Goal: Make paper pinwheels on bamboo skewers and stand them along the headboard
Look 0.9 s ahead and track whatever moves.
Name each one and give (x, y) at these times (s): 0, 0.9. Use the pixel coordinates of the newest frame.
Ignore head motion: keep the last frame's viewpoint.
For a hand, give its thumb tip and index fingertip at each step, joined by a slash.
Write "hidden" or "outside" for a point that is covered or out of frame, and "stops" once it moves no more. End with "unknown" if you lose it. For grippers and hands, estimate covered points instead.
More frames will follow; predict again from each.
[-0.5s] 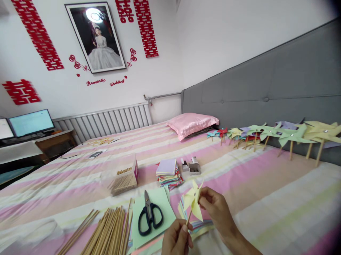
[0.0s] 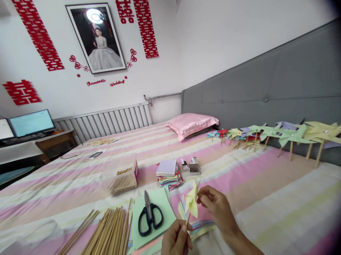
small pale yellow paper pinwheel: (193, 198) (173, 187)
left hand: (189, 223)/(192, 229) (176, 217)/(176, 217)
right hand: (199, 195)/(199, 197) (198, 254)/(195, 254)

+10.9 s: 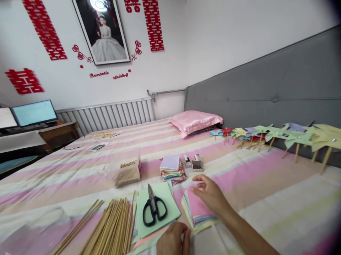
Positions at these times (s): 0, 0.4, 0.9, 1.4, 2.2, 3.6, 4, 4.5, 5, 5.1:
pink paper square with diagonal cuts: (200, 202) (200, 202) (200, 202) (200, 202) (202, 198) (211, 178) (210, 176) (209, 173) (178, 216) (178, 216)
left hand: (184, 229)/(188, 234) (182, 229)/(187, 233) (185, 230)/(189, 235) (186, 229)/(189, 234) (185, 229)/(189, 234) (213, 243)/(206, 218) (209, 239)/(202, 216) (204, 238)/(200, 214) (158, 209)/(175, 198) (157, 209)/(173, 200)
right hand: (195, 186)/(194, 180) (201, 209)/(196, 198) (205, 214)/(198, 200) (206, 212)/(199, 200) (207, 202)/(204, 208) (217, 179)/(216, 175) (219, 174)/(219, 172) (219, 173)/(221, 173) (193, 222)/(190, 223) (195, 221)/(191, 223)

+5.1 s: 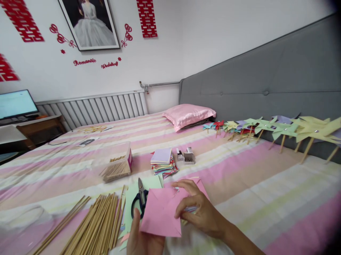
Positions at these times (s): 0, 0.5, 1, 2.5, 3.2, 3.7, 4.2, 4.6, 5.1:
pink paper square with diagonal cuts: (163, 211) (167, 223) (167, 224) (170, 228) (175, 229) (175, 229) (175, 225) (179, 230) (178, 234)
left hand: (139, 206)/(158, 195) (163, 211)/(164, 206) (163, 211)/(165, 206) (170, 215)/(174, 218) (171, 218)/(176, 222) (174, 220)/(178, 217) (169, 215)/(176, 217) (172, 217)/(180, 221) (171, 217)/(173, 209)
right hand: (181, 216)/(175, 218) (187, 217)/(177, 221) (186, 221)/(177, 217) (179, 231)/(179, 227) (180, 227)/(182, 227) (180, 228)/(183, 226) (178, 218)/(180, 214) (179, 212)/(177, 196) (179, 220)/(176, 217)

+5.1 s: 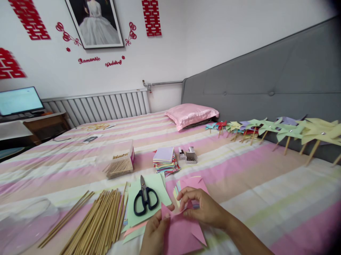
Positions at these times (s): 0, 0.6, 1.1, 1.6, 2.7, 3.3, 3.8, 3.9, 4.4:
pink paper square with diagonal cuts: (181, 229) (180, 223) (178, 223) (173, 210) (174, 220) stops
left hand: (174, 213)/(176, 206) (173, 212)/(176, 205) (175, 212)/(181, 210) (174, 214)/(173, 204) (170, 210)/(171, 207) (170, 211)/(171, 210) (172, 213)/(175, 214) (172, 212)/(175, 212) (177, 218)/(175, 211)
right hand: (182, 216)/(179, 213) (183, 210)/(178, 194) (182, 204)/(180, 190) (182, 209)/(180, 206) (188, 216)/(185, 221) (186, 227)/(184, 223) (183, 221)/(186, 218) (183, 221)/(187, 218) (183, 219)/(189, 216)

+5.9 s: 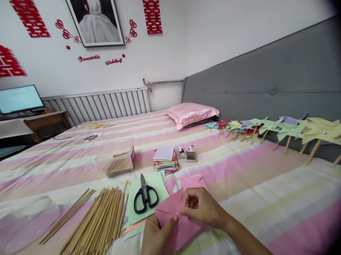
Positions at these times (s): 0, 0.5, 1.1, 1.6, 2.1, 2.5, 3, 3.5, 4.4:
pink paper square with diagonal cuts: (177, 218) (176, 219) (175, 215) (179, 215) (168, 212) (155, 212) (161, 213) (163, 210) (166, 209)
left hand: (179, 214)/(179, 212) (181, 216)/(181, 214) (179, 213)/(178, 209) (182, 216)/(180, 210) (170, 208)/(170, 205) (157, 207)/(155, 205) (164, 207)/(163, 203) (166, 209)/(166, 211) (171, 209)/(171, 208)
right hand: (181, 212)/(185, 211) (182, 212)/(184, 209) (178, 211)/(182, 211) (183, 214)/(187, 213) (180, 208)/(177, 188) (181, 217)/(172, 213) (174, 224)/(171, 222) (173, 209)/(176, 212) (173, 204)/(179, 209)

